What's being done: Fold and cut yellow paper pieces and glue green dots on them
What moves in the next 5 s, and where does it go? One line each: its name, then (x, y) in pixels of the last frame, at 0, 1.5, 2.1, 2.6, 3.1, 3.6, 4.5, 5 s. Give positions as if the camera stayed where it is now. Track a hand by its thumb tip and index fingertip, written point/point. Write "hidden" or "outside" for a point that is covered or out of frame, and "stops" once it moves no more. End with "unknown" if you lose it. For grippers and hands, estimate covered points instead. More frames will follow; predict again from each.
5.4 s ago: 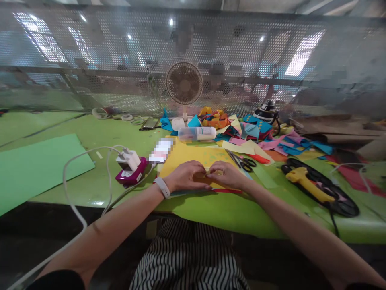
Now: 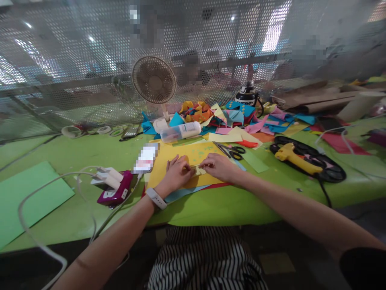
left hand: (195, 171)/(190, 172) (195, 170)/(190, 172) (195, 171)/(190, 172) (193, 177)/(198, 175) (192, 186)/(197, 182) (190, 180)/(186, 182) (194, 181)/(184, 193) (191, 181)/(182, 195)
right hand: (206, 166)/(200, 168) (205, 168)/(198, 168) (207, 175)/(200, 179) (208, 175)/(202, 180) (208, 174)/(201, 178) (207, 175)/(201, 178) (207, 175)/(201, 179) (205, 163)/(201, 160)

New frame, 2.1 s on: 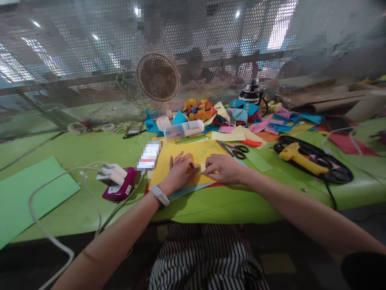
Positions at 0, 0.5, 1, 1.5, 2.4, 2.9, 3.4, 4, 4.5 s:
folded pale yellow paper piece: (203, 168) (201, 167) (199, 168) (196, 170) (196, 171) (197, 170) (198, 162) (191, 148) (195, 155)
left hand: (197, 169)/(193, 170) (196, 175)/(200, 173) (194, 184)/(199, 180) (193, 178)/(189, 179) (197, 178)/(187, 190) (193, 179)/(184, 192) (191, 160)/(189, 176) (200, 156)/(202, 154) (199, 157)/(199, 155)
right hand: (209, 173)/(203, 177) (210, 174)/(205, 178) (210, 172)/(204, 176) (209, 173)/(203, 176) (209, 173)/(203, 177) (207, 161)/(204, 158) (206, 157)/(207, 159) (206, 157)/(205, 155) (203, 159)/(204, 156)

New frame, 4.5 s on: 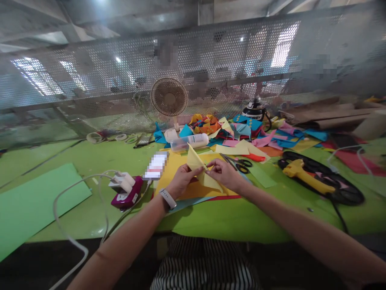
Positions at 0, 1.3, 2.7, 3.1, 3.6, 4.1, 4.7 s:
folded pale yellow paper piece: (200, 167) (193, 168) (196, 168) (196, 169) (195, 168) (194, 165) (193, 163)
right hand: (207, 171)/(208, 168) (207, 183)/(200, 181) (213, 179)/(205, 178) (210, 180)/(204, 179) (211, 181)/(204, 179) (210, 182)/(207, 180) (207, 173)/(208, 177)

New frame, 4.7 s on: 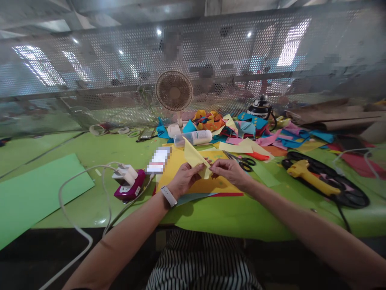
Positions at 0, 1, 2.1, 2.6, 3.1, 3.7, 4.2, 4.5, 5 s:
right hand: (210, 169)/(212, 173) (211, 164)/(216, 166) (212, 165)/(216, 166) (212, 165)/(216, 163) (211, 166)/(216, 164) (210, 166)/(215, 164) (209, 166)/(213, 173) (209, 168)/(213, 175) (209, 170)/(209, 177)

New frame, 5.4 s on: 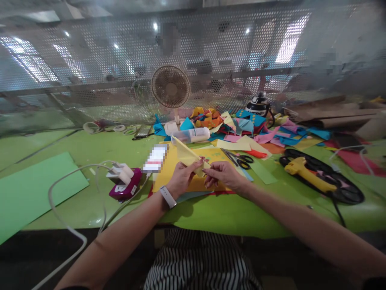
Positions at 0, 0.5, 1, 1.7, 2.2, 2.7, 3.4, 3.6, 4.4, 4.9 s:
folded pale yellow paper piece: (187, 155) (190, 155) (194, 151) (190, 146) (193, 144) stops
metal tweezers: (229, 156) (229, 156) (229, 156) (228, 153) (228, 151) (225, 154) (221, 142) (217, 147) (216, 161) (215, 162)
left hand: (202, 161)/(204, 158) (202, 161)/(205, 159) (209, 167)/(209, 174) (204, 163)/(205, 164) (201, 161)/(204, 163) (202, 161)/(204, 164) (200, 160)/(202, 163) stops
right hand: (205, 169)/(208, 177) (208, 166)/(211, 173) (210, 162)/(213, 170) (221, 152)/(224, 158) (235, 155)/(234, 156) (230, 153)/(231, 155) (224, 151)/(219, 154) (220, 150)/(217, 156) (224, 164)/(223, 170) (224, 164)/(222, 169)

